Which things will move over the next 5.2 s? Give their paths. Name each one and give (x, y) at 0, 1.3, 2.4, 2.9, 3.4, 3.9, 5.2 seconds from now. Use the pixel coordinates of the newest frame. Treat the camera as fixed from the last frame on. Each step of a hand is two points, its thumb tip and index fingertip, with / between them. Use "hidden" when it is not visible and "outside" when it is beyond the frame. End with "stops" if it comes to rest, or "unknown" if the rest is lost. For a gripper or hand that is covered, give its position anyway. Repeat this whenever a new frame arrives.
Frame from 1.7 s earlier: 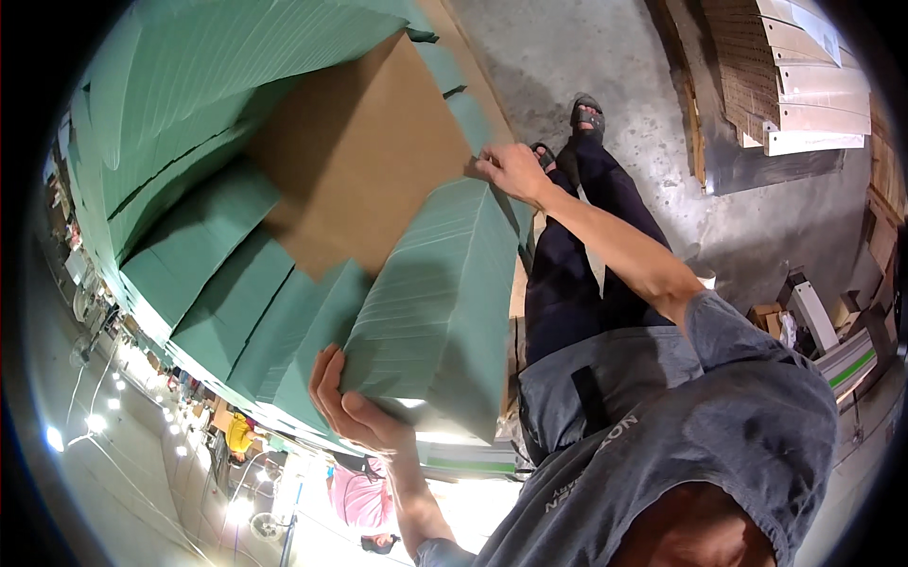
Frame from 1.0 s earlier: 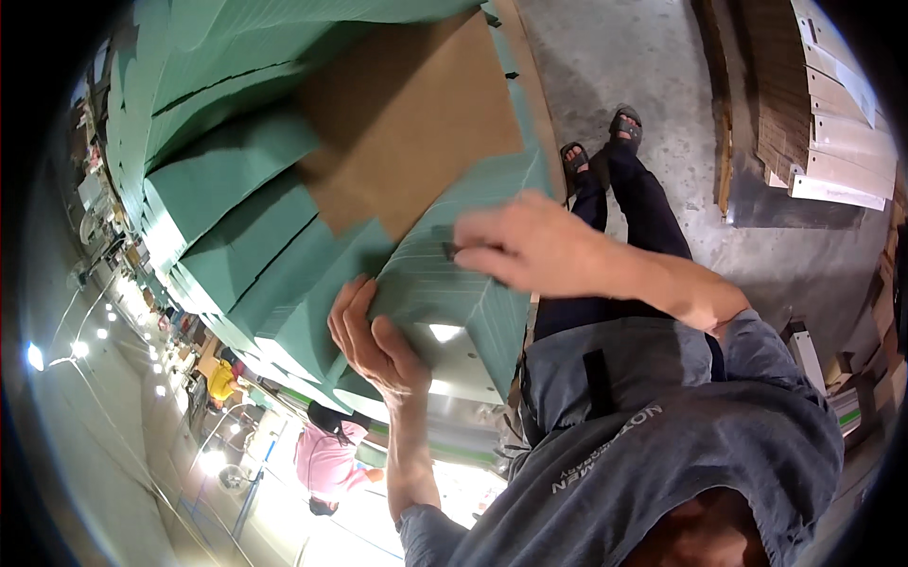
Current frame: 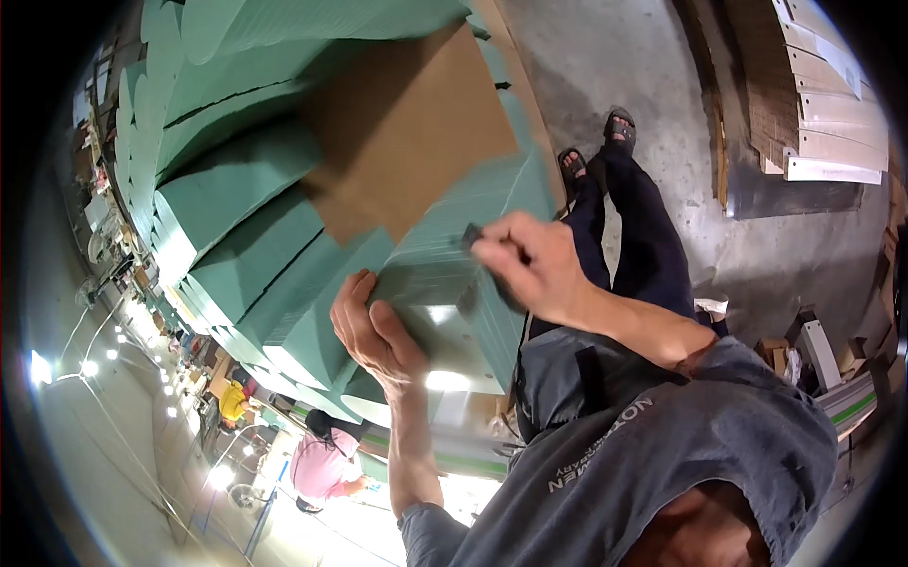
thin dark metal scraper blade: (472, 235) (470, 264) (504, 188) (545, 153) (534, 154) (497, 175) hidden
left hand: (374, 300)/(371, 275) (392, 295)/(379, 276) (388, 295)/(381, 276) (379, 304)/(379, 280) (370, 313)/(376, 287) (359, 324)/(368, 296) (367, 318)/(375, 291)
right hand: (478, 261)/(485, 252) (498, 264)/(490, 251) (515, 197)/(516, 191) (547, 156)/(549, 154) (538, 161)/(537, 151) (511, 182)/(501, 172) (508, 260)/(483, 237)

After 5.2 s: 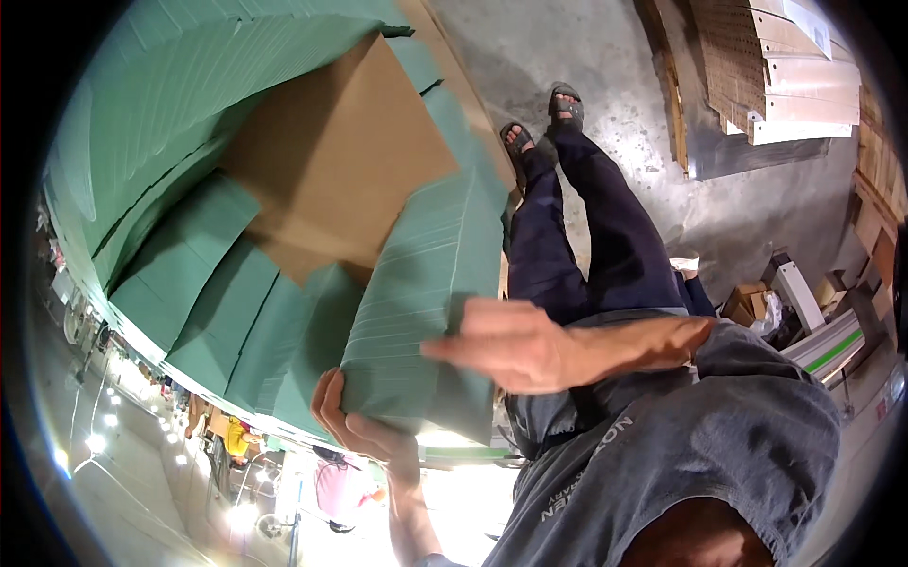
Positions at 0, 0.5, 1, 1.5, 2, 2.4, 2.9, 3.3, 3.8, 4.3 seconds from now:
thin dark metal scraper blade: hidden (448, 248) (400, 387) (399, 397) hidden hidden hidden (438, 297) (446, 251) (473, 172)
left hand: (346, 418)/(344, 375) (345, 416)/(343, 376) (358, 398)/(346, 368) (352, 397)/(342, 368) (356, 384)/(346, 363) (359, 384)/(344, 364) (353, 392)/(345, 371) (352, 391)/(344, 368) (354, 382)/(344, 362) (350, 389)/(344, 362)
right hand: (468, 330)/(438, 312) (470, 267)/(452, 250) (417, 394)/(415, 377) (420, 399)/(418, 379) (451, 485)/(431, 474) (442, 471)/(435, 461) (464, 516)/(447, 522) (452, 315)/(450, 294) (459, 258)/(459, 248) (482, 177)/(483, 168)

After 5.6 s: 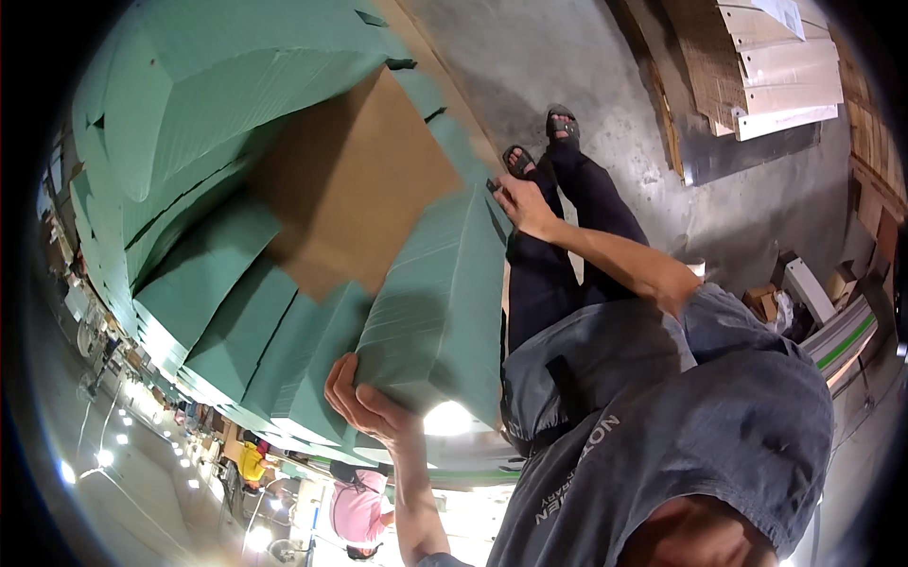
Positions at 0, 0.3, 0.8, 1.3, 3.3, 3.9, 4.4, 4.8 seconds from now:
thin dark metal scraper blade: (492, 186) (476, 179) (471, 173) hidden (90, 167) stops
left hand: (359, 386)/(354, 357) (357, 385)/(357, 356) (356, 389)/(357, 359) (366, 377)/(356, 355) (546, 479)/(522, 487) (502, 386)/(477, 401) (480, 386)/(460, 391) (478, 387)/(472, 386)
right hand: (497, 192)/(498, 184) (481, 191)/(479, 180) (480, 180)/(473, 172) (456, 481)/(428, 470) unknown

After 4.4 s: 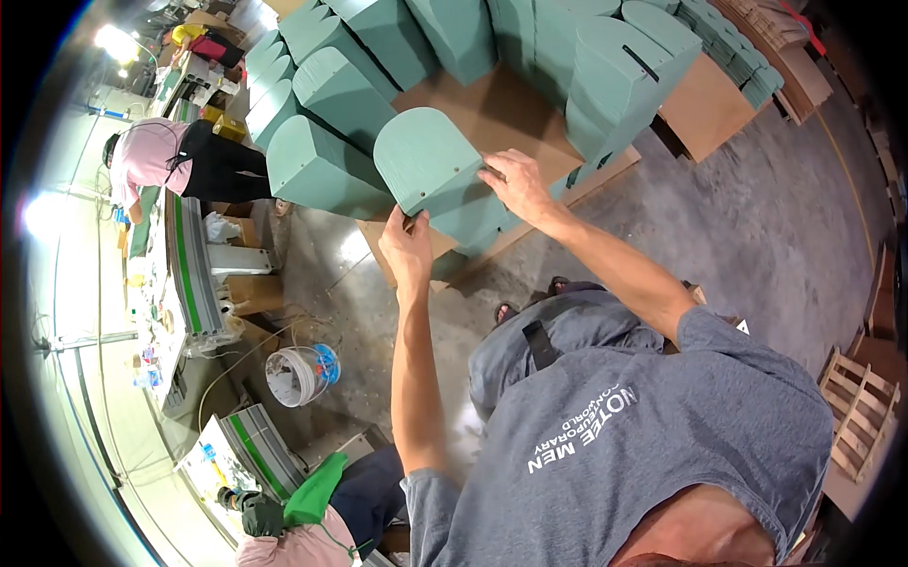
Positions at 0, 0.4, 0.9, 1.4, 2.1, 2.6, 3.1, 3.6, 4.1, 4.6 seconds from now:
left hand: (423, 213)/(412, 201) (419, 214)/(411, 211) (417, 211)/(401, 204) (416, 212)/(406, 213) (423, 216)/(412, 206) (422, 214)/(411, 223) (419, 214)/(408, 227) (434, 223)/(420, 230) (436, 222)/(423, 231) (435, 228)/(422, 237)
right hand: (482, 176)/(483, 160) (483, 172)/(487, 167) (480, 168)/(472, 148) (481, 168)/(476, 152) (482, 178)/(482, 163) (485, 174)/(489, 169) (487, 176)/(488, 165) (493, 192)/(493, 174) (492, 187)/(492, 178) (501, 192)/(501, 188)

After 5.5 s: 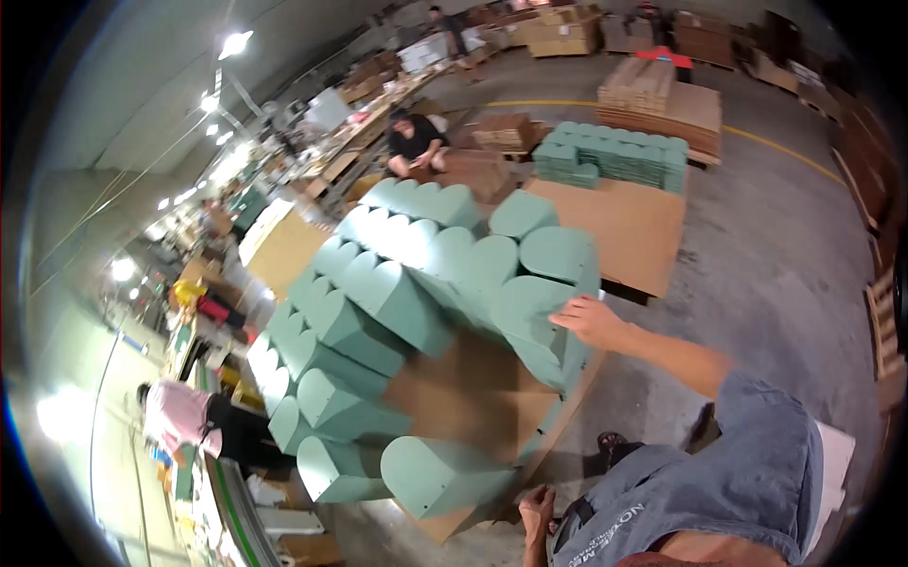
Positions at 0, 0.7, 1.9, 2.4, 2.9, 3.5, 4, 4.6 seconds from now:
thin dark metal scraper blade: hidden (538, 429) outside (540, 542) (521, 493) (476, 476) (464, 469) (462, 468)
left hand: (550, 488)/(544, 485) (548, 442)/(534, 423) (503, 560)/(513, 559) (541, 548)/(549, 548) (515, 496)/(515, 493) (473, 475)/(485, 469) (464, 469)/(476, 462) (463, 471)/(479, 464)
right hand: (575, 322)/(558, 315) (541, 423)/(532, 417) (426, 300)/(271, 219) (456, 112)/(380, 76) (341, 206)/(283, 213) (430, 497)/(415, 511) (435, 497)/(423, 510) (433, 500)/(425, 509)

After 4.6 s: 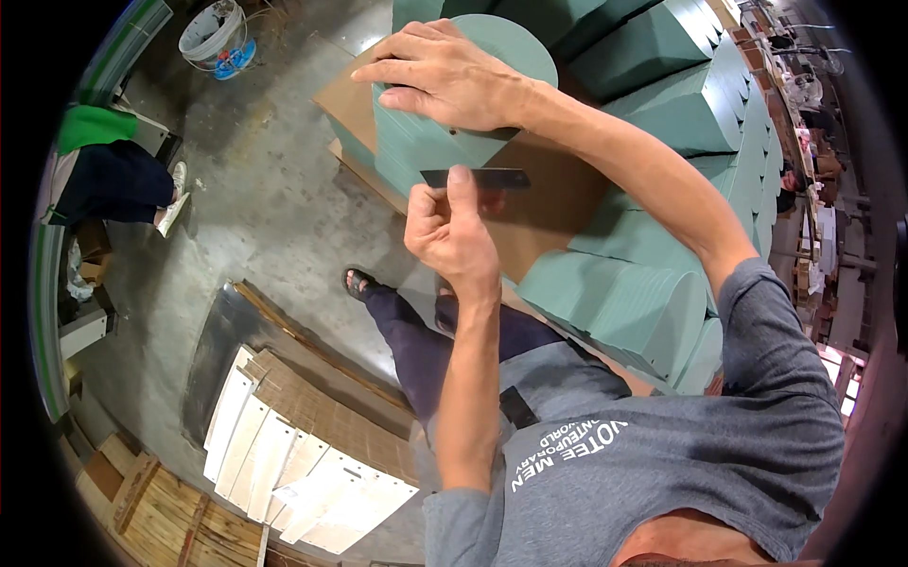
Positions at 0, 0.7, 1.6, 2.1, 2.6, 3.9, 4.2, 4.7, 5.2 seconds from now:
thin dark metal scraper blade: (475, 179) (472, 174) (470, 183) (471, 185) (464, 198) (452, 186) (482, 181) (478, 189) (473, 184)
left hand: (456, 168)/(465, 199) (449, 154)/(456, 190) (456, 170)/(466, 201) (453, 184)/(465, 210) (453, 186)/(463, 210) (444, 171)/(451, 190) (467, 171)/(474, 200) (466, 181)/(475, 206) (459, 175)/(471, 197)

